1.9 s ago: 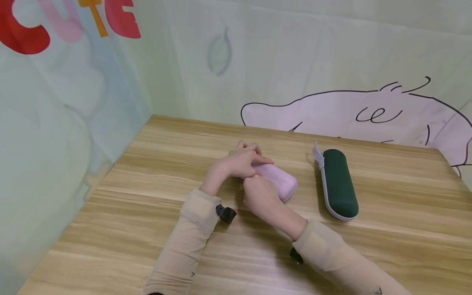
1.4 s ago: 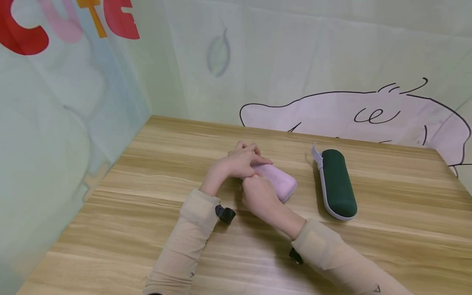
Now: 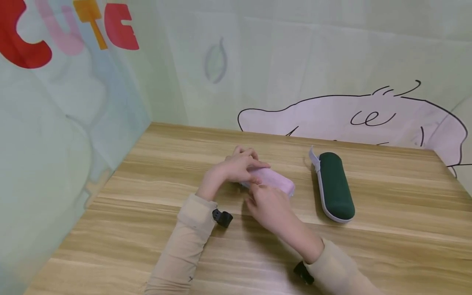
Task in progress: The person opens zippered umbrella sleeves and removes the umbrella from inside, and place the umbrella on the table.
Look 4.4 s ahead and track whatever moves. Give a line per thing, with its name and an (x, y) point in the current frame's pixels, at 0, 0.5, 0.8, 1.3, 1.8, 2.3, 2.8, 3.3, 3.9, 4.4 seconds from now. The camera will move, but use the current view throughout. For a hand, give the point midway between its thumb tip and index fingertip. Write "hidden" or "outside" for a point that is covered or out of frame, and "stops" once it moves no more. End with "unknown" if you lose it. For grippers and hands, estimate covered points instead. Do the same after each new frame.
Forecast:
left hand: (256, 173) (256, 173) (256, 173) (255, 173) (256, 176) (255, 176) (254, 176) (254, 173) (251, 168) (249, 165)
right hand: (241, 200) (242, 196) (246, 195) (256, 187) (264, 178) (266, 176) (267, 179) (267, 181) (265, 186) (264, 185)

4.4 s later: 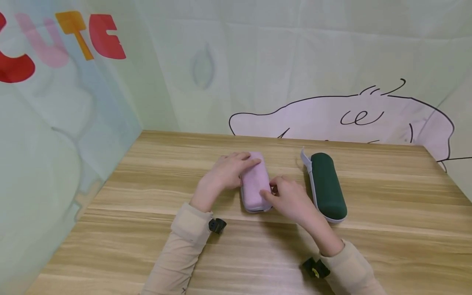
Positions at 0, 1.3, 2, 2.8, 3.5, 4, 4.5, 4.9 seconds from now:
left hand: (241, 169) (260, 172) (261, 175) (259, 173) (254, 168) (250, 167) (247, 166) (244, 164)

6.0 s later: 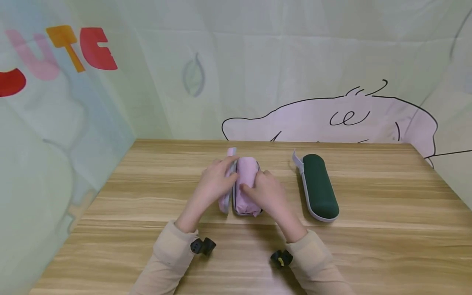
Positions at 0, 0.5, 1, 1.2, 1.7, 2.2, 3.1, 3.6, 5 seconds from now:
folded pink umbrella: (247, 186) (247, 186) (245, 184) (245, 184) (246, 183) (246, 183) (245, 181) (243, 177) (256, 170)
left hand: (229, 164) (226, 164) (222, 163) (221, 163) (220, 162) (220, 163) (219, 163) (216, 165) (213, 166)
right hand: (240, 184) (239, 183) (237, 180) (236, 181) (237, 178) (237, 178) (236, 175) (234, 172) (248, 162)

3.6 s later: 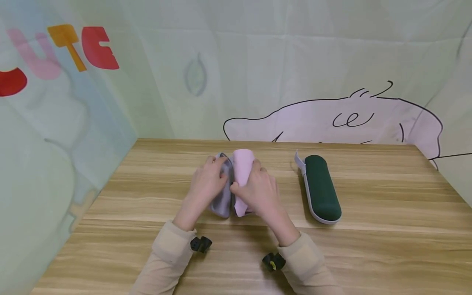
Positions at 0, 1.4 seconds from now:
folded pink umbrella: (245, 181) (258, 175)
right hand: (236, 173) (249, 163)

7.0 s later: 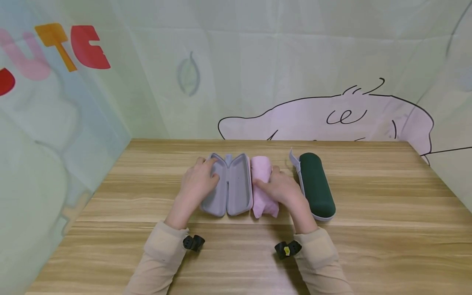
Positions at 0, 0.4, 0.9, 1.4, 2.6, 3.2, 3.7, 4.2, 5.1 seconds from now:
left hand: (208, 166) (208, 166) (208, 166) (209, 167) (224, 168) (239, 172) (253, 176) (265, 178) (291, 182)
right hand: (256, 173) (258, 172) (259, 169) (263, 167) (291, 165) (298, 162) (301, 164) (300, 168) (296, 163)

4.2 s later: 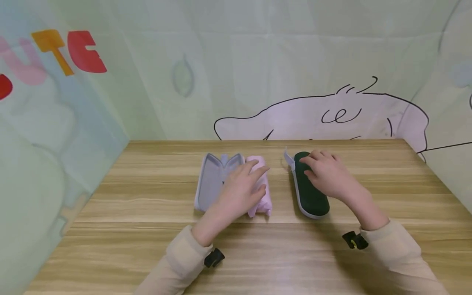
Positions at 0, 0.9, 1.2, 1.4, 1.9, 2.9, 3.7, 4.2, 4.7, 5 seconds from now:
left hand: (258, 177) (284, 180) (292, 182) (299, 185) (311, 193) (313, 196) (311, 202) stops
right hand: (293, 166) (290, 162) (289, 161) (289, 160) (286, 159) (281, 159) (280, 160) unknown

